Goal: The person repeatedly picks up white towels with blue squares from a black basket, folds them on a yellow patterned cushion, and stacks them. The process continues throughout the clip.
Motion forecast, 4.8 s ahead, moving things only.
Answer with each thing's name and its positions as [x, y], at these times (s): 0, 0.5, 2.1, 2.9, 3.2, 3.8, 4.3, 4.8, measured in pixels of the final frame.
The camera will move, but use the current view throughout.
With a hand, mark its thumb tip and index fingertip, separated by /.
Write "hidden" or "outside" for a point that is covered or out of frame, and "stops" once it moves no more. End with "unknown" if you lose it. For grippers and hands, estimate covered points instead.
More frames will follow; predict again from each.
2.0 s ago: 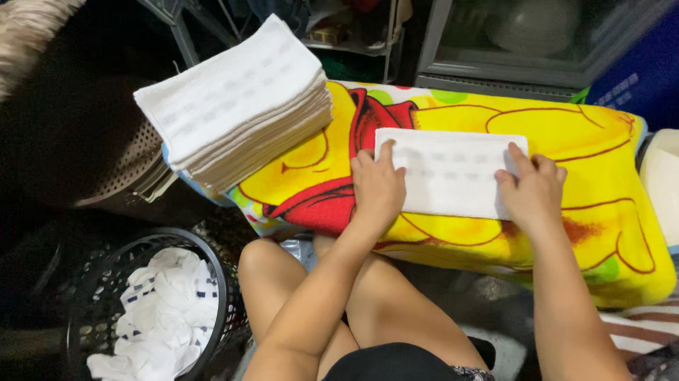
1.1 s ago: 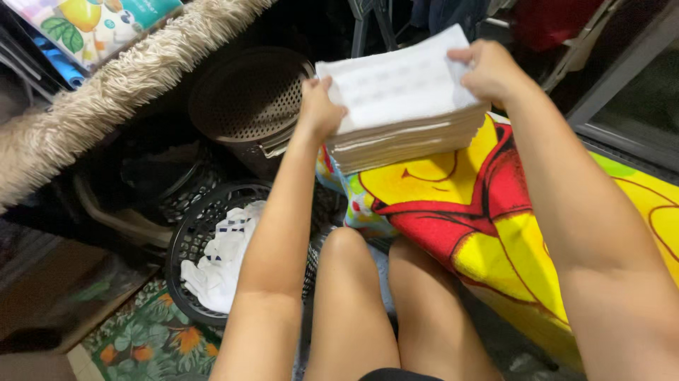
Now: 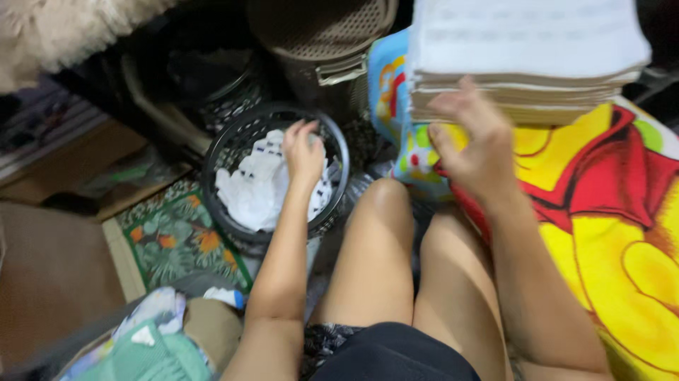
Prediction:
white towel with blue squares: hidden [293, 177] outside outside outside outside outside outside
left hand: [318, 139]/[315, 123] [295, 200]/[288, 185] outside [639, 252]/[636, 245] outside outside outside [647, 289]/outside
right hand: [440, 130]/[440, 111] [349, 188]/[344, 172] outside outside outside outside outside outside

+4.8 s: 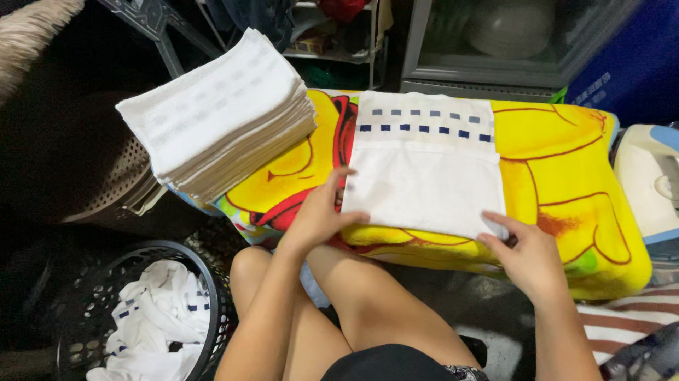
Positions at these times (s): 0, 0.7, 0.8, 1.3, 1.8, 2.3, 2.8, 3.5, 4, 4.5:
white towel with blue squares: [424, 165] [431, 192] [441, 180] [433, 160] [433, 162] [246, 84] [211, 100] [202, 101] [209, 92] [209, 92]
white towel with blue squares: hidden hidden hidden hidden hidden hidden hidden hidden [145, 312] [110, 313]
left hand: [361, 213]/[350, 173] [351, 230]/[360, 219] [357, 183]/[356, 166] [374, 167]/[368, 130] [377, 162]/[379, 141] [148, 139]/[127, 94] [138, 138]/[120, 103] [153, 142]/[129, 115] [157, 325]/[145, 318] [68, 318]/[61, 315]
right hand: [484, 238]/[491, 215] [549, 249]/[543, 233] [534, 193]/[536, 175] [491, 166]/[499, 132] [477, 172]/[476, 148] [326, 77]/[286, 40] [256, 70]/[229, 47] [196, 90]/[201, 62] [131, 292]/[110, 280] [145, 295]/[125, 279]

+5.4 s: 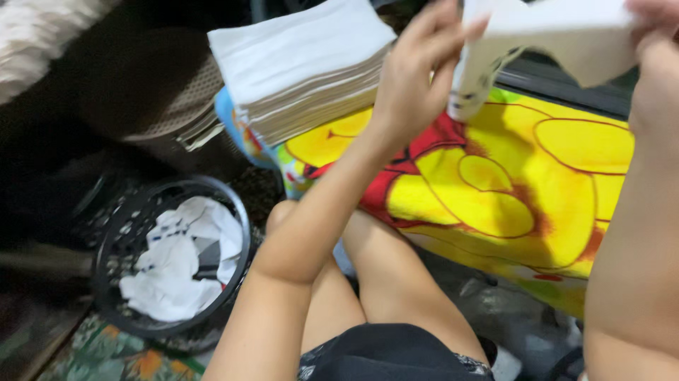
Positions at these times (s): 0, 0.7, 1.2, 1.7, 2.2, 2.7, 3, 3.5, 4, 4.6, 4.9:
white towel with blue squares: [541, 37] [520, 158] [508, 114] [610, 28] [512, 147] [515, 153] [519, 155] [523, 151] [526, 186] [524, 158] [522, 152]
left hand: [444, 67]/[462, 47] [483, 189]/[474, 177] [433, 93]/[448, 72] [460, 8]/outside [426, 206]/[429, 188] [440, 191]/[437, 170] [444, 164]/[459, 136] [424, 210]/[434, 189] [434, 207]/[443, 201] [449, 156]/[457, 118] [450, 152]/[457, 111]
right hand: [626, 57]/[616, 41] [582, 208]/[590, 190] [596, 80]/[595, 58] outside [559, 223]/[561, 203] [562, 204]/[565, 185] [569, 184]/[581, 154] [560, 253]/[564, 225] [652, 268]/[648, 248] [575, 189]/[580, 158] [569, 179]/[583, 151]

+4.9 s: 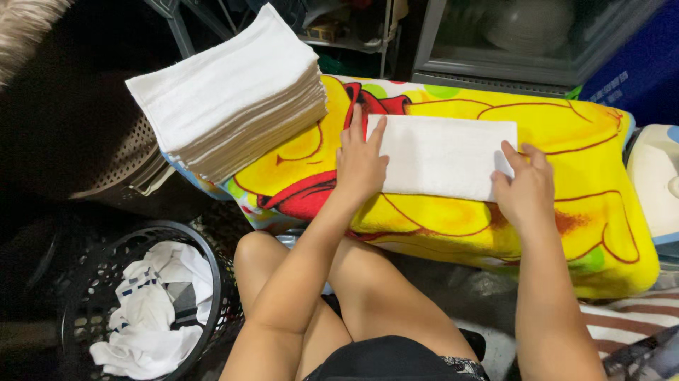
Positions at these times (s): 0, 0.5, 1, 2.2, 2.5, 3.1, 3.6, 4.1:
white towel with blue squares: [442, 157] [436, 159] [406, 144] [231, 93] [217, 94] [222, 80] stops
white towel with blue squares: [186, 264] [186, 264] [186, 264] [186, 264] [186, 264] [186, 260] [154, 252] [301, 220]
left hand: [384, 161]/[382, 120] [395, 160]/[380, 128] [342, 150]/[338, 113] [200, 110]/[179, 86] [162, 132]/[138, 107] [199, 296]/[197, 287] [77, 268]/[75, 266] [195, 261]/[191, 199]
right hand: [497, 172]/[505, 143] [457, 163]/[469, 140] [441, 140]/[432, 111] [193, 92]/[195, 60] [192, 100]/[192, 65] [140, 294]/[113, 283] [137, 284]/[96, 246] [278, 197]/[276, 170]

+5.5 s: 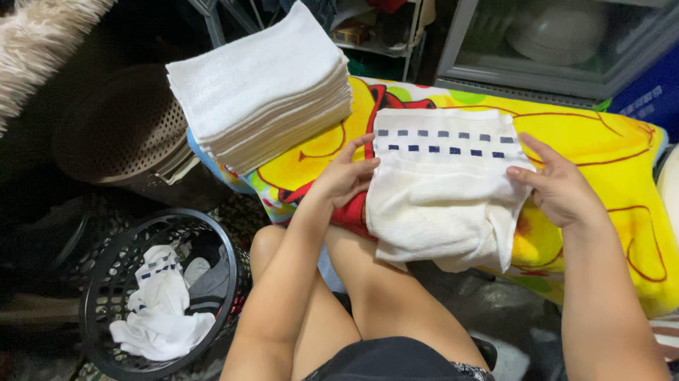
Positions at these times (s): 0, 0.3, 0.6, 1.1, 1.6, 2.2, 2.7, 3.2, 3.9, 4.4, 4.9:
white towel with blue squares: [446, 188] [467, 180] [472, 98] [496, 96] [478, 144] [474, 163] [474, 161] [466, 162] [279, 71] [238, 68] [243, 82]
left hand: [377, 169]/[376, 140] [392, 95]/[396, 84] outside/[407, 14] [409, 110]/[398, 82] [392, 187]/[395, 174] [390, 145]/[383, 123] [421, 152]/[424, 127] [411, 156]/[402, 123] [210, 105]/[175, 55] [180, 105]/[155, 71] [230, 102]/[207, 79]
right hand: [517, 169]/[522, 142] [580, 98]/[581, 74] unknown

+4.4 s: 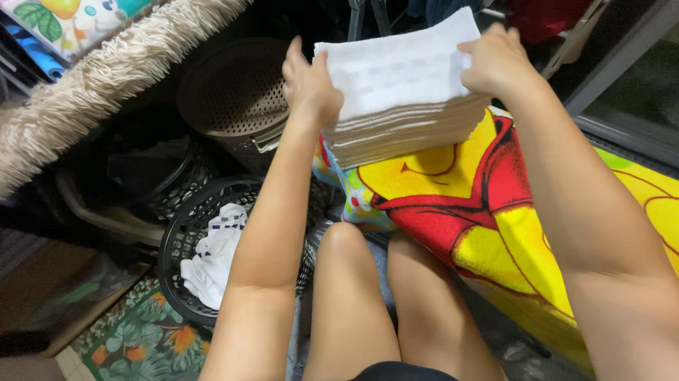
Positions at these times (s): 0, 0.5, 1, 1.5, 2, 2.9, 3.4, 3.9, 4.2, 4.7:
white towel with blue squares: [398, 67] [394, 81] [415, 69] stops
white towel with blue squares: [204, 280] [204, 280] [204, 280] [214, 277] [279, 228] [618, 263] [640, 264] outside [660, 219] [664, 224]
left hand: [336, 90]/[327, 51] [385, 100]/[368, 71] [267, 210]/[248, 194] [231, 266]/[227, 267] [247, 205]/[251, 193] [562, 197]/[537, 177] [597, 144]/[612, 130] [657, 51]/[671, 45] [544, 213]/[552, 207] [549, 235]/[554, 218]
right hand: [473, 74]/[460, 47] [394, 83]/[406, 53] [291, 190]/[275, 166] [268, 249]/[253, 229] [287, 245]/[282, 223] outside outside outside outside outside

